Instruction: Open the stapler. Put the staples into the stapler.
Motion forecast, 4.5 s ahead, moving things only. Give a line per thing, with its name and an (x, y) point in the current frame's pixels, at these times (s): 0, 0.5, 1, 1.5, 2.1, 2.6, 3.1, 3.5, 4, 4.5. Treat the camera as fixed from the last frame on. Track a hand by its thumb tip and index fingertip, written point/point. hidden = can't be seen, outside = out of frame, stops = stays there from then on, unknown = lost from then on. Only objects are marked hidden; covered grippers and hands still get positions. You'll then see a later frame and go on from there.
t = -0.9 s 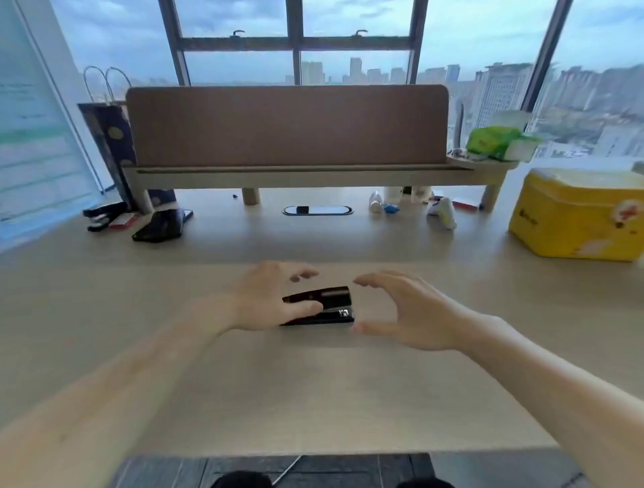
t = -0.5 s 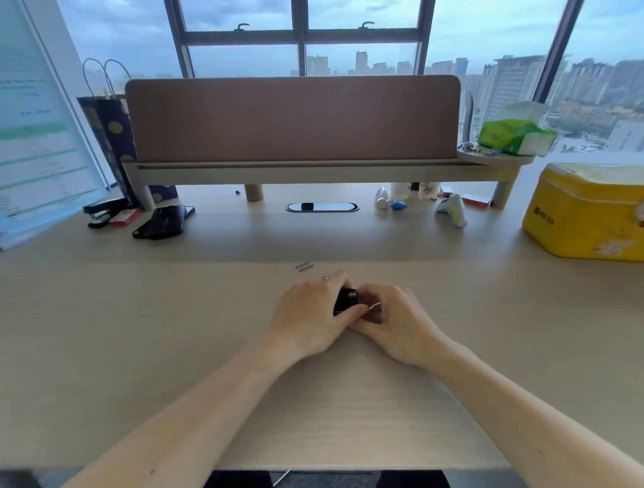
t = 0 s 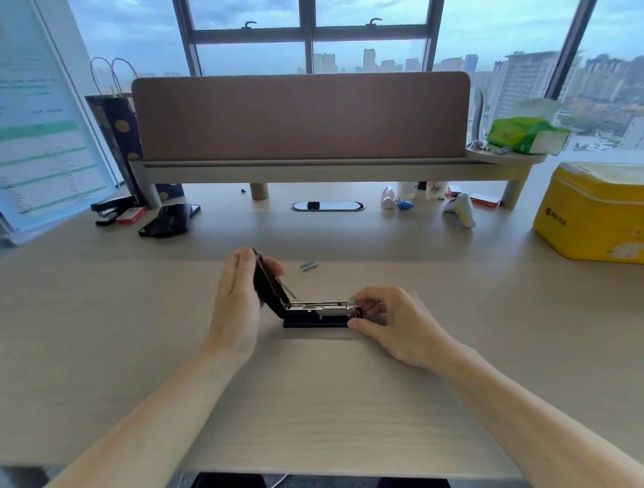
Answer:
silver staple strips: (309, 267) (309, 267) (309, 267) (328, 256) (332, 264) (329, 292) (332, 295) (331, 296) (331, 296) hidden
left hand: (246, 254)/(265, 267) (267, 302)/(272, 296) (312, 265)/(303, 247) (331, 259)/(331, 242) (330, 270)/(324, 269) (324, 293)/(324, 293) (327, 294)/(327, 296) (312, 299)/(309, 297) (323, 303)/(322, 297) (258, 316)/(268, 301)
right hand: (352, 322)/(350, 311) (350, 316)/(348, 305) (343, 317)/(345, 291) (339, 251)/(337, 268) (340, 272)/(337, 270) (352, 305)/(349, 273) (355, 306)/(351, 278) (352, 303)/(353, 280) (354, 304)/(354, 293) (353, 304)/(348, 296)

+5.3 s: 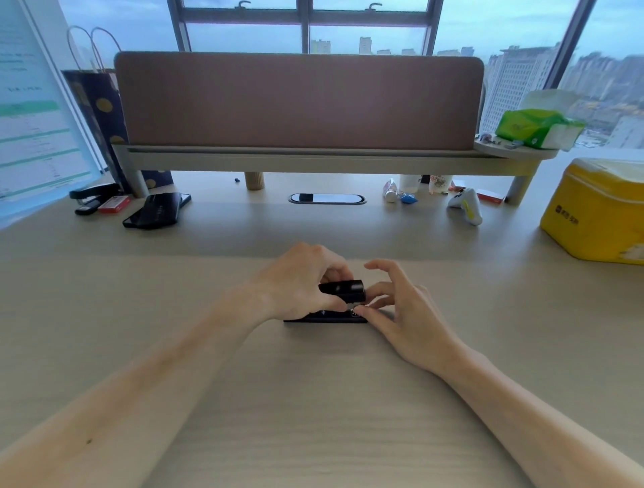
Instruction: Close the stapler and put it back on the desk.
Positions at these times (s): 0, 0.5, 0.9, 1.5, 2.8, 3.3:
black stapler: (333, 301) (348, 303) (347, 303) (324, 301) (289, 204) (290, 202)
left hand: (345, 307)/(352, 290) (360, 267)/(339, 308) (359, 269)/(341, 297) (312, 312)/(303, 294) (285, 212)/(276, 201) (288, 214)/(277, 201)
right hand: (357, 308)/(364, 269) (352, 319)/(360, 267) (352, 318)/(358, 270) (336, 330)/(355, 272) (316, 270)/(324, 235) (315, 271)/(323, 235)

